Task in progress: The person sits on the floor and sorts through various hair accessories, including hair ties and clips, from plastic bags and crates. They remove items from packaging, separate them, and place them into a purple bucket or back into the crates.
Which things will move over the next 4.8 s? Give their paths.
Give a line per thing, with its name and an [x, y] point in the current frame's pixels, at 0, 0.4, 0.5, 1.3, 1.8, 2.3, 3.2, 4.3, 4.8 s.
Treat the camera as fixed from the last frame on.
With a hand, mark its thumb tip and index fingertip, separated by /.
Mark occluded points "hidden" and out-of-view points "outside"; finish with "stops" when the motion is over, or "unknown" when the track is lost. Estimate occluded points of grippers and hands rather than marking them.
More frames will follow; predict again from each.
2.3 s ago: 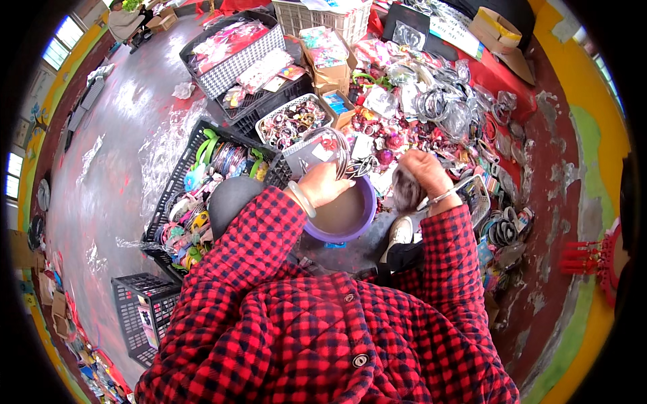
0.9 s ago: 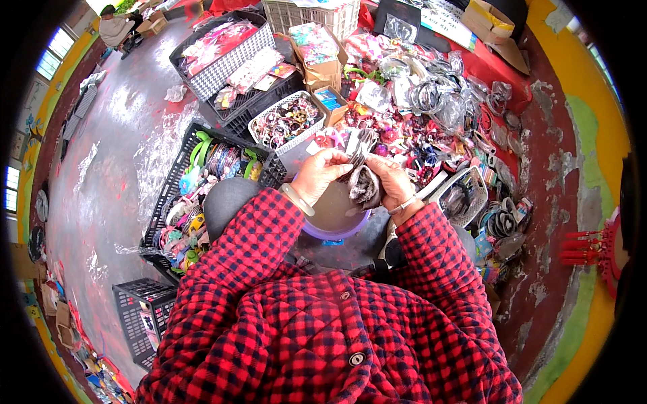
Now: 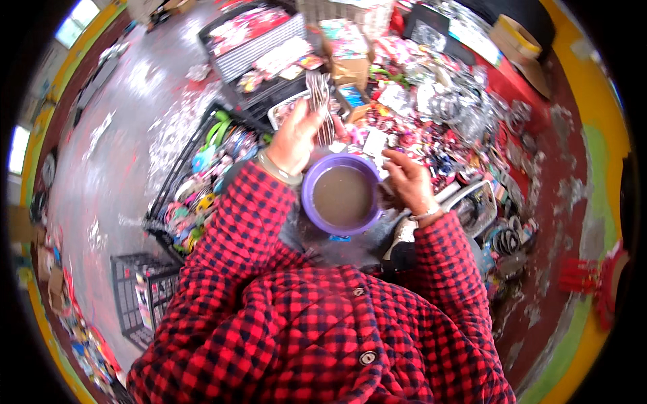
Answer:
bundle of thin brown headbands: [319, 106] [167, 174] [178, 198] [215, 237] [217, 243] [213, 249] [191, 242] [185, 230] [206, 248]
grey-brown cloth rag: [390, 194] [392, 210] [390, 211] [398, 219] [397, 222] [396, 222] [211, 257] [209, 232] [224, 238]
left hand: [319, 110]/[330, 107] [166, 181]/[172, 167] [178, 207]/[182, 193] [207, 237]/[216, 233] [209, 238]/[217, 237] [203, 240]/[210, 239] [187, 250]/[182, 243] [236, 265]/[241, 261] [217, 264]/[223, 251]
right hand: [387, 166]/[384, 156] [386, 180]/[382, 178] [385, 185]/[381, 183] [390, 197]/[391, 199] [389, 199]/[390, 202] [388, 201]/[388, 202] [193, 249]/[183, 237] [192, 227]/[194, 219] [208, 238]/[211, 235]

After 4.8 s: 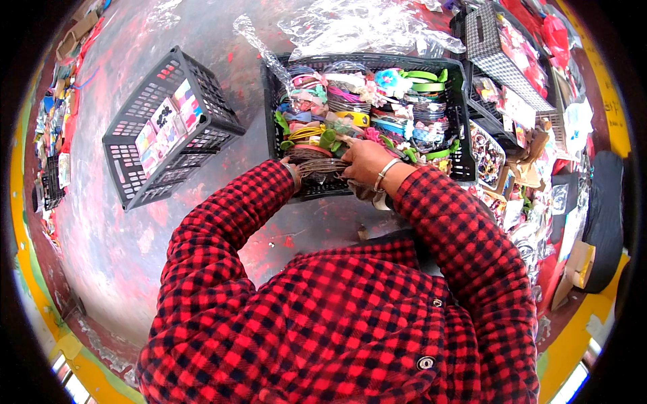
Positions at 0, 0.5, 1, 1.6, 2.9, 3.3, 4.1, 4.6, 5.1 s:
bundle of thin brown headbands: [323, 168] [316, 173] [315, 180] [341, 204] [370, 206] stops
grey-brown cloth rag: [364, 191] [359, 202] [348, 198] [406, 226] [418, 230] [419, 233] [417, 234] [416, 233] [499, 235]
strip of clear plastic wrap: [261, 50] [261, 50] [261, 50] [261, 50] [261, 50] [261, 50] [278, 27] [312, 11] hidden
left hand: [300, 178]/[315, 170] [292, 172]/[299, 173] [318, 161]/[318, 164] [303, 186]/[308, 177] [309, 177]/[314, 166] [315, 180]/[317, 167] [291, 71]/[289, 65] [335, 47]/[329, 25] [306, 99]/[304, 96]
right hand: [347, 171]/[349, 167] [345, 188]/[345, 183] [337, 181]/[325, 162] [405, 204]/[399, 187] [419, 213]/[417, 205] [420, 215]/[417, 207] [417, 211]/[414, 200] [414, 210]/[411, 199] [536, 221]/[528, 212]

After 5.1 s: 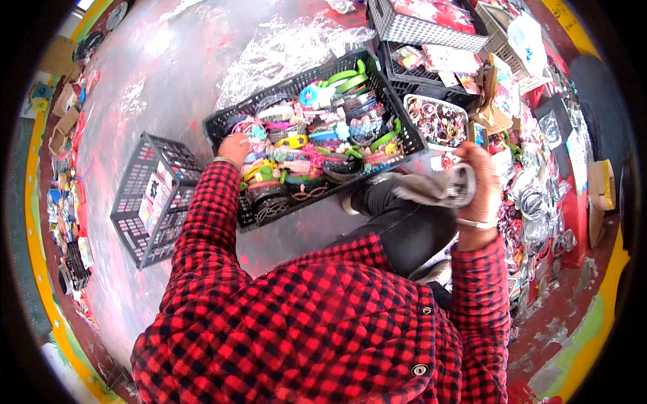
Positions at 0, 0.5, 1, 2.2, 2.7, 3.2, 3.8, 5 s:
grey-brown cloth rag: [440, 188] [511, 294] [512, 296] [493, 249] [490, 260] [517, 253] [508, 258] [498, 229]
left hand: [247, 141]/[246, 139] [285, 185]/[281, 184] [362, 142]/[364, 138] [507, 234]/[502, 235] [500, 249]/[507, 244] [503, 273]/[518, 262] [511, 236]/[514, 234] [504, 217]/[506, 215]
right hand: [478, 152]/[465, 147] [543, 293]/[541, 284] [531, 300]/[538, 294] [497, 260]/[500, 255] [512, 253]/[502, 239] [539, 245]/[528, 242] [523, 255]/[524, 252] [506, 221]/[505, 219]

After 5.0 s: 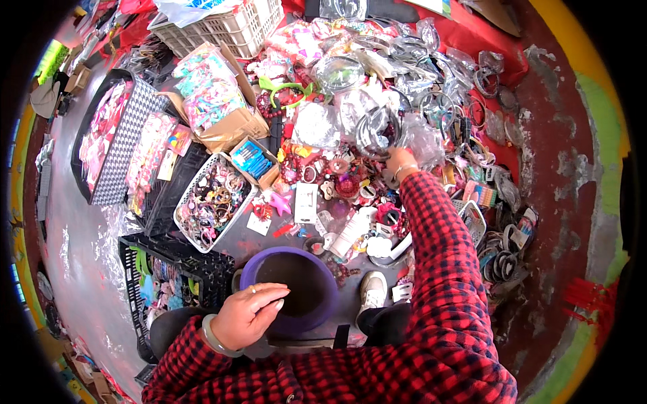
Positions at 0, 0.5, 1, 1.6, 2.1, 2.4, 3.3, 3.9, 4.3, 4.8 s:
grey-brown cloth rag: [390, 178] [373, 267] [416, 234] [417, 216] [384, 318] [306, 367] [321, 352] [318, 366] [318, 355] [319, 356]
bundle of grey and black headbands: [378, 132] [350, 231] [340, 240] [340, 240] [340, 240] hidden hidden hidden hidden hidden
clear plastic bag of dark headbands: [423, 141] [423, 141] [423, 141] [401, 201] [356, 276] [285, 344] [290, 339] [288, 347] [281, 333] [283, 330]
left hand: [279, 306]/[286, 293] [295, 350]/[301, 340] [294, 358]/[297, 347] [298, 358]/[302, 346] [283, 335]/[289, 317] [280, 380]/[273, 319] [272, 350]/[272, 311] [279, 354]/[278, 321] [261, 331]/[250, 315] [277, 336]/[268, 326]
right hand: [389, 162]/[388, 157] [372, 250]/[370, 241] [413, 232]/[413, 220] [421, 194]/[421, 194] [395, 282]/[387, 274] [304, 346]/[299, 341] [305, 331]/[314, 316] [309, 337]/[312, 340] [308, 332]/[311, 326] [309, 329]/[314, 332]

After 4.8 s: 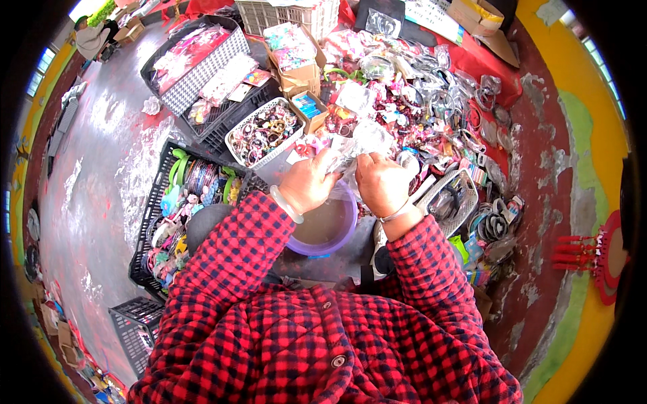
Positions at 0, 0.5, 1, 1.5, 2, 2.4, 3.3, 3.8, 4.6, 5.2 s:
grey-brown cloth rag: [366, 196] [365, 200] [365, 194] [361, 180] [348, 185] [345, 187] [354, 188] [362, 180] [357, 186] [393, 169]
clear plastic bag of dark headbands: [349, 154] [349, 170] [330, 156] [337, 140] [334, 130] [330, 125] [330, 122] [324, 122] [318, 119] [311, 126]
left hand: [336, 174]/[336, 154] [330, 173]/[344, 155] [330, 181]/[346, 168] [329, 161]/[330, 142] [326, 149]/[337, 142] [328, 156]/[330, 143] [332, 163]/[333, 148] [327, 161]/[326, 143] [312, 146]/[310, 130] [258, 122]/[282, 115]
right hand: [363, 166]/[366, 168] [367, 158]/[365, 165] [357, 172]/[360, 170] [372, 158]/[377, 160] [356, 166]/[360, 168] [355, 165]/[358, 163] [352, 161]/[360, 159] [371, 147]/[373, 153] [367, 142]/[361, 155] [425, 130]/[417, 129]

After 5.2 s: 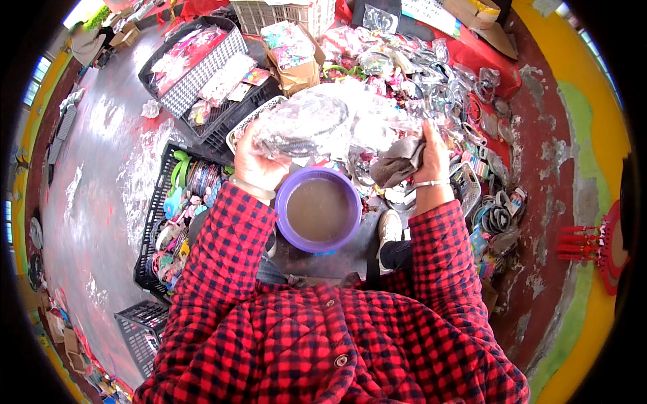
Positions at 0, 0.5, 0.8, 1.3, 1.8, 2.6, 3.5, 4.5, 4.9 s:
grey-brown cloth rag: [396, 164] [434, 158] [377, 187] [381, 185] [383, 189] [381, 186] [422, 170] [411, 184] [386, 201]
clear plastic bag of dark headbands: [313, 123] [320, 132] [327, 109] [346, 119] [350, 125] [328, 130] [324, 129] [337, 142] [342, 148]
left hand: [260, 120]/[284, 112] [261, 129]/[286, 118] [277, 123]/[302, 114] [283, 120]/[293, 114] [268, 111]/[289, 97] [316, 151]/[315, 130] [266, 119]/[272, 119] [284, 131]/[292, 119] [300, 141]/[306, 124]
right hand: [426, 124]/[419, 123] [472, 119]/[453, 118] [391, 139]/[371, 135] [379, 144]/[374, 141] [386, 135]/[380, 142] [360, 154]/[368, 134] [440, 127]/[436, 131] [407, 146]/[397, 146] [375, 168]/[365, 167]

